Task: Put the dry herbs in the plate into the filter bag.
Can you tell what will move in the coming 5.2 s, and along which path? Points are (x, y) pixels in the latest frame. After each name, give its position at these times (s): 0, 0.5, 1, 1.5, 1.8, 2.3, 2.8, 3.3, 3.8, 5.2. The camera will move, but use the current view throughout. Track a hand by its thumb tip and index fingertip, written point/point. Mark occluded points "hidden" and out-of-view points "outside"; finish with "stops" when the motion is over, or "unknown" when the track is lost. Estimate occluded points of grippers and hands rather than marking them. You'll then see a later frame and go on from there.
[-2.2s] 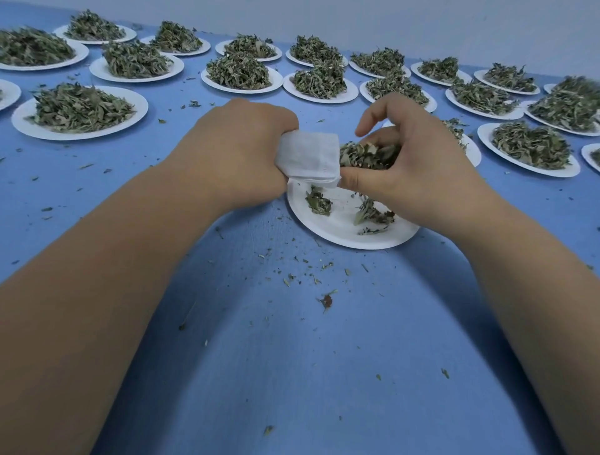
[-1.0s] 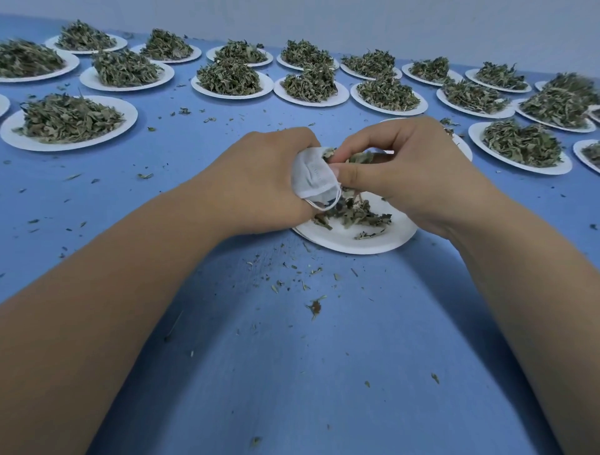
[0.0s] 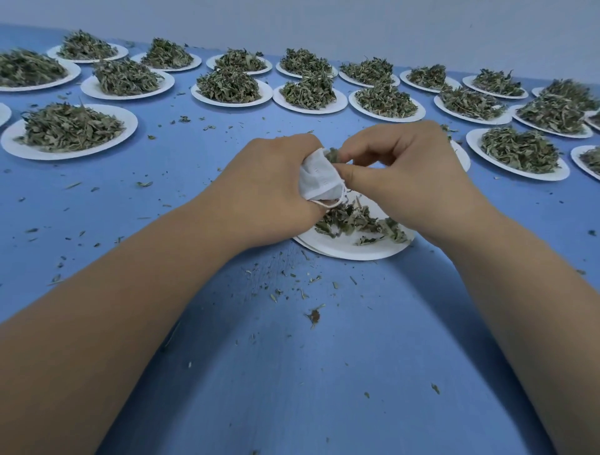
white filter bag: (320, 177) (308, 167) (306, 154) (298, 157) (299, 151) (307, 157) (300, 158) (292, 151) (299, 147) (295, 158)
small bunch of dry herbs: (356, 221) (356, 221) (356, 221) (356, 221) (356, 221) (356, 221) (356, 221) (356, 221) (356, 221) (326, 208)
left hand: (330, 195)/(319, 174) (317, 188)/(310, 163) (316, 188)/(307, 136) (321, 173)/(290, 167) (319, 165)/(315, 153) (321, 170)/(325, 147) (315, 176)/(320, 144) (303, 190)/(298, 156) (307, 174)/(311, 146) (287, 180)/(279, 167)
right hand: (325, 171)/(330, 168) (333, 206)/(288, 188) (334, 164)/(322, 148) (326, 175)/(298, 174) (327, 166)/(305, 154) (321, 162)/(346, 157) (321, 188)/(293, 189) (324, 156)/(312, 142) (309, 179)/(299, 159) (306, 216)/(299, 204)

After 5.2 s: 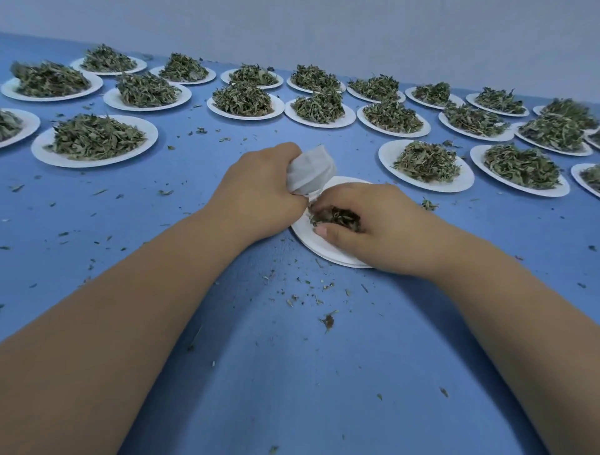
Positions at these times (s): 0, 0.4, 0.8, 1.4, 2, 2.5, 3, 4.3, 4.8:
white filter bag: (309, 171) (310, 171) (312, 171) (311, 171) (314, 172) (317, 164) (319, 160) (336, 183) (335, 179)
small bunch of dry herbs: (337, 219) (332, 228) (348, 242) (355, 237) (353, 185) (351, 136) (343, 138) (351, 159) hidden
left hand: (300, 191)/(293, 179) (297, 190)/(293, 180) (296, 189)/(295, 177) (296, 192)/(294, 179) (300, 193)/(297, 179) (305, 184)/(310, 164) (308, 182)/(302, 175) (356, 209)/(344, 167) (349, 196)/(350, 168)
right hand: (319, 226)/(312, 214) (312, 236)/(307, 218) (320, 250)/(314, 224) (335, 236)/(332, 228) (351, 186)/(395, 215) (356, 81)/(350, 118) (344, 125)/(329, 119) (342, 141)/(325, 106) (333, 100)/(314, 114)

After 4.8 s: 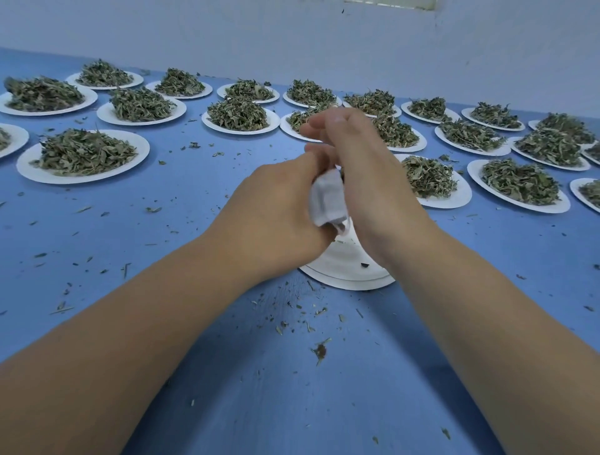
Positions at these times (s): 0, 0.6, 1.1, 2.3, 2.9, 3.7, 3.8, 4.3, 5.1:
white filter bag: (328, 198) (337, 208) (289, 162) (286, 169) (223, 163) (423, 121) (436, 128) (441, 149) (407, 129)
left hand: (343, 215)/(343, 186) (319, 215)/(327, 199) (313, 179)/(294, 151) (309, 186)/(309, 151) (263, 121)/(242, 93) (358, 218)/(365, 203) (380, 248)/(365, 209) (394, 270)/(395, 263) (365, 251)/(371, 249)
right hand: (324, 118)/(305, 131) (364, 76)/(321, 99) (331, 152)/(313, 120) (309, 181)/(283, 189) (272, 190)/(278, 135) (386, 156)/(421, 122) (396, 165)/(428, 136) (398, 176)/(434, 142) (371, 167)/(400, 130)

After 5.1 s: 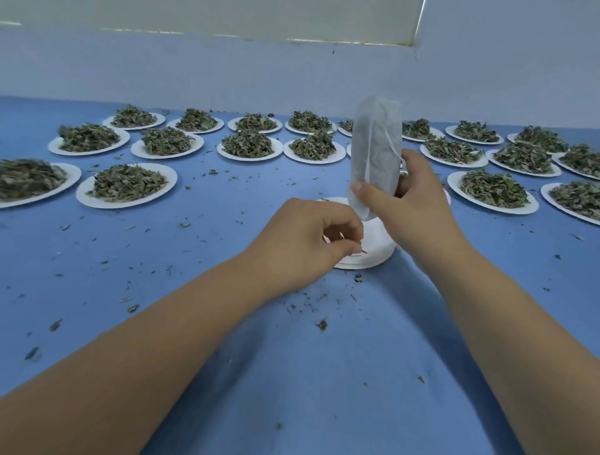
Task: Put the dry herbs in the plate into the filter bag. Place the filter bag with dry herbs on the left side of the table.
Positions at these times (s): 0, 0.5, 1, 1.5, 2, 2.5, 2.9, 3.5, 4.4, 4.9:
white filter bag: (376, 155) (29, 143) outside outside outside outside outside hidden hidden hidden
white paper plate: (127, 186) (127, 186) (127, 186) (127, 186) (127, 186) (136, 186) (231, 184) (345, 231) (335, 234) (335, 234)
heap of dry herbs: (127, 182) (127, 182) (127, 182) (127, 182) (127, 182) (137, 182) (232, 180) (345, 225) (332, 228) (332, 228)
left hand: (354, 248)/(358, 245) (22, 225)/(21, 217) outside outside (40, 198)/(48, 176) (65, 196)/(58, 188) (156, 176)/(165, 163) (290, 217)/(293, 196) (507, 269)/(532, 259) (512, 262)/(531, 236)
right hand: (355, 183)/(377, 154) (32, 168)/(67, 131) outside outside (149, 144)/(157, 151) (160, 152)/(166, 160) (259, 144)/(264, 157) (384, 203)/(383, 208) outside (599, 222)/(587, 196)

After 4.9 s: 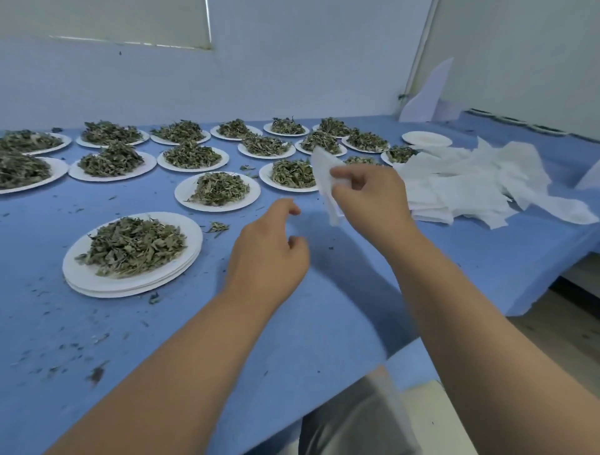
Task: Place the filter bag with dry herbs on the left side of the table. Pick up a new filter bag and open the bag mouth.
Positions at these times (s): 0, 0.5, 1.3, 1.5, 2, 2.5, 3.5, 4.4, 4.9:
white filter bag: (328, 183) (105, 138) (47, 207) (47, 217) (37, 235) (33, 238) (42, 225) (30, 238) (48, 241)
left hand: (293, 235)/(301, 209) (74, 144)/(89, 146) (45, 212)/(28, 217) (54, 214)/(34, 225) (80, 255)/(58, 173) (80, 255)/(64, 226) (54, 267)/(22, 174) (57, 256)/(53, 195) (48, 264)/(58, 234)
right hand: (341, 186)/(334, 168) (165, 151)/(151, 133) (79, 215)/(53, 192) (75, 217)/(63, 210) (64, 222)/(35, 218) (70, 236)/(44, 236) (28, 269)/(73, 268) (49, 280)/(39, 279) (54, 284)/(42, 279)

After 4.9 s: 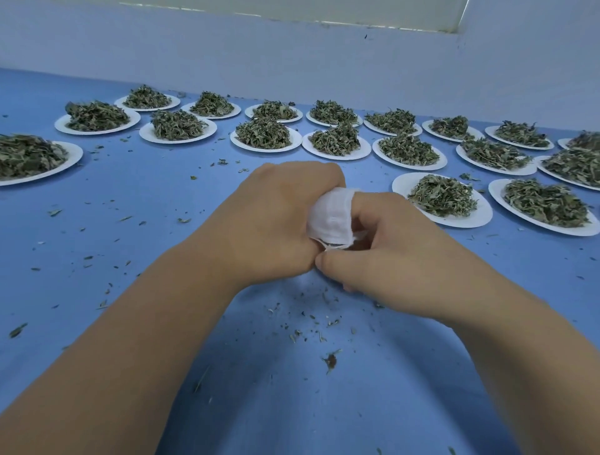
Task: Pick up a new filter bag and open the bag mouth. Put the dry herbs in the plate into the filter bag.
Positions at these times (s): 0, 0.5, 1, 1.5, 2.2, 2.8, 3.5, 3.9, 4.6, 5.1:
white filter bag: (331, 217) (300, 195) (317, 202) (335, 207) (340, 206) (340, 207) (334, 210) (345, 215) (351, 218) (326, 205)
heap of dry herbs: (346, 236) (346, 236) (362, 233) (368, 229) (372, 238) (372, 243) (371, 234) (371, 236) (371, 251) (360, 235)
left hand: (317, 236)/(332, 211) (285, 212)/(294, 192) (300, 214)/(318, 188) (318, 223)/(330, 189) (328, 221)/(332, 201) (328, 220)/(335, 198) (315, 217)/(327, 197) (328, 224)/(340, 200) (336, 226)/(341, 213) (311, 211)/(324, 192)
right hand: (325, 260)/(328, 255) (352, 229)/(340, 194) (369, 220)/(360, 212) (362, 204)/(363, 194) (356, 204)/(350, 197) (357, 216)/(337, 206) (377, 229)/(372, 213) (361, 223)/(370, 204) (355, 215)/(353, 213) (349, 247)/(343, 210)

